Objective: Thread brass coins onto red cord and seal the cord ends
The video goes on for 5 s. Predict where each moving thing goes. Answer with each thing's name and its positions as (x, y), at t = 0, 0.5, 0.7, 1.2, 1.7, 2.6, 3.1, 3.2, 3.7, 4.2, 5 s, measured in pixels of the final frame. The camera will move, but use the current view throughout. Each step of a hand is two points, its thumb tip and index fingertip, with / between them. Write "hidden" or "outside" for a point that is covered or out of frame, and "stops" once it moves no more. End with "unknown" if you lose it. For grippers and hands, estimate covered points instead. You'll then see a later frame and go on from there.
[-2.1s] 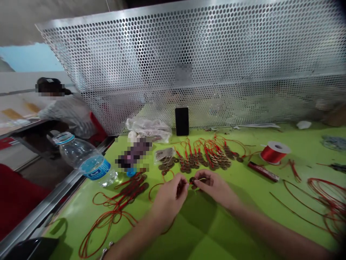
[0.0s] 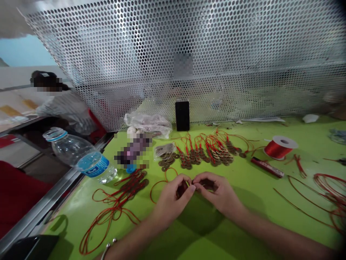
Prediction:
brass coin: (189, 184) (187, 178) (186, 177) (187, 179) (187, 179) (186, 179) (189, 181) (189, 182) (193, 185) (198, 191) (192, 186)
length of red cord: (156, 184) (194, 175) (193, 174) (194, 176) (194, 176) (195, 176) (194, 180) (194, 180) (195, 184) (199, 190) (196, 183)
left hand: (194, 185)/(193, 189) (187, 179)/(184, 184) (186, 177)/(183, 183) (188, 178)/(184, 185) (187, 179)/(185, 185) (185, 178)/(182, 184) (187, 180)/(187, 183) (187, 181)/(187, 183) (191, 185)/(192, 187) (196, 193)/(196, 195) (189, 185)/(189, 188)
right hand: (195, 185)/(194, 186) (200, 172)/(199, 173) (203, 170)/(202, 172) (201, 174)/(202, 175) (202, 175)/(197, 177) (204, 171)/(199, 163) (201, 182)/(195, 182) (200, 182)/(195, 183) (194, 192)/(188, 191) (191, 199)/(192, 206) (200, 187)/(199, 188)

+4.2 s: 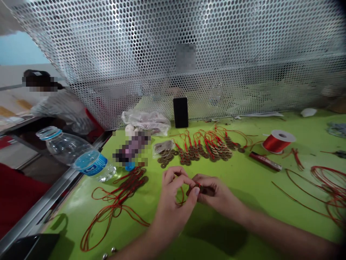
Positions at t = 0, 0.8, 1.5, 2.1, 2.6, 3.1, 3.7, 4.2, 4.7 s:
brass coin: (197, 186) (191, 182) (179, 173) (168, 165) (159, 158) (160, 158) (172, 169) (166, 166) (167, 166)
length of red cord: (198, 185) (195, 179) (191, 174) (195, 161) (221, 150) (226, 188) (193, 188) (185, 177) (184, 173)
left hand: (195, 188)/(195, 190) (188, 181)/(188, 183) (177, 172)/(176, 175) (166, 164)/(165, 167) (160, 159)/(159, 162) (163, 159)/(160, 164) (173, 168)/(170, 174) (168, 165)/(165, 170) (168, 166)/(165, 170)
right hand: (190, 194)/(191, 200) (199, 183)/(198, 183) (203, 170)/(202, 176) (222, 149)/(224, 159) unknown

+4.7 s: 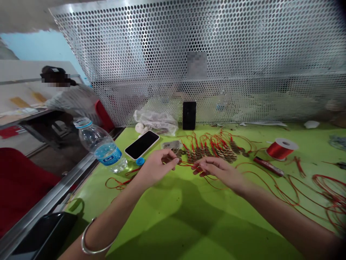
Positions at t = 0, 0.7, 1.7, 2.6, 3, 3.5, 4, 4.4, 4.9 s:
brass coin: (179, 160) (178, 158) (176, 157) (176, 155) (175, 155) (179, 155) (197, 170) (188, 160) (179, 155)
length of red cord: (195, 168) (192, 166) (191, 165) (194, 165) (193, 165) (194, 172) (202, 181) (198, 177) (196, 171)
left hand: (180, 160)/(177, 164) (180, 159)/(176, 163) (179, 157)/(175, 160) (179, 155)/(175, 158) (178, 153)/(174, 157) (184, 154)/(176, 158) (201, 167)/(196, 175) (189, 159)/(185, 167) (181, 153)/(178, 160)
right hand: (198, 164)/(197, 171) (198, 165)/(197, 175) (201, 169)/(201, 177) (205, 170)/(209, 183) (204, 170)/(207, 181) (197, 163)/(195, 165) (193, 169)/(191, 172) (195, 166)/(194, 166) (199, 165)/(198, 165)

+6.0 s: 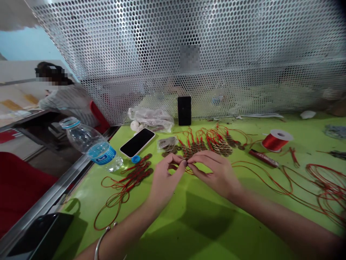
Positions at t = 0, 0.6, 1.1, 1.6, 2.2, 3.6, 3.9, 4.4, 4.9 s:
length of red cord: (190, 172) (190, 171) (189, 172) (190, 171) (190, 170) (189, 166) stops
right hand: (192, 165)/(189, 165) (194, 162)/(194, 163) (192, 165)/(193, 166) (192, 164)/(194, 165) (191, 163)/(189, 160) (187, 171)/(190, 167) (186, 171)/(188, 167) (187, 168)/(190, 169) (187, 168)/(190, 169)

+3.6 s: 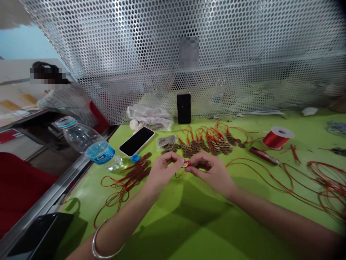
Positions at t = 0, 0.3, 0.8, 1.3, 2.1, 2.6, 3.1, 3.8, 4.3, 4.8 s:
left hand: (186, 160)/(182, 165) (186, 161)/(183, 165) (185, 163)/(184, 163) (181, 166)/(183, 163) (182, 165)/(179, 171) (181, 165)/(177, 171) (184, 165)/(179, 172) (185, 165)/(180, 171) (180, 172)/(181, 174) (181, 170)/(183, 172)
right hand: (186, 170)/(189, 166) (186, 170)/(188, 166) (187, 167)/(190, 167) (186, 167)/(190, 168) (186, 168)/(184, 177) (186, 170)/(184, 161) (188, 166)/(185, 163) (188, 166)/(188, 166) (186, 174)/(189, 172) (188, 173)/(190, 173)

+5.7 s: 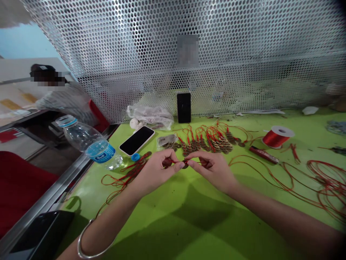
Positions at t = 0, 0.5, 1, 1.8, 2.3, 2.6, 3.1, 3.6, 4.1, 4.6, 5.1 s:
brass coin: (185, 165) (185, 164) (186, 165) (186, 165) (189, 164) (187, 165) (187, 164) (189, 163) (188, 160) (189, 158) (187, 161)
length of red cord: (190, 163) (191, 163) (189, 165) (193, 170) (194, 170) (192, 164) (191, 163) (192, 162) (191, 160) (180, 156) (178, 167)
left hand: (186, 165)/(174, 168) (186, 164)/(175, 167) (190, 167)/(177, 169) (186, 163)/(178, 168) (186, 166)/(182, 169) (187, 164)/(181, 170) (187, 165)/(182, 170) (187, 163)/(182, 168) (181, 159)/(174, 165) (168, 155)/(163, 160) (165, 161)/(165, 161)
right hand: (188, 164)/(185, 163) (190, 166)/(183, 154) (189, 169)/(187, 161) (189, 165)/(193, 162) (190, 164)/(193, 163) (193, 166)/(194, 165) (195, 164)/(191, 163) (191, 164)/(193, 161) (191, 163)/(194, 160) (191, 160)/(194, 158) (190, 163)/(192, 161)

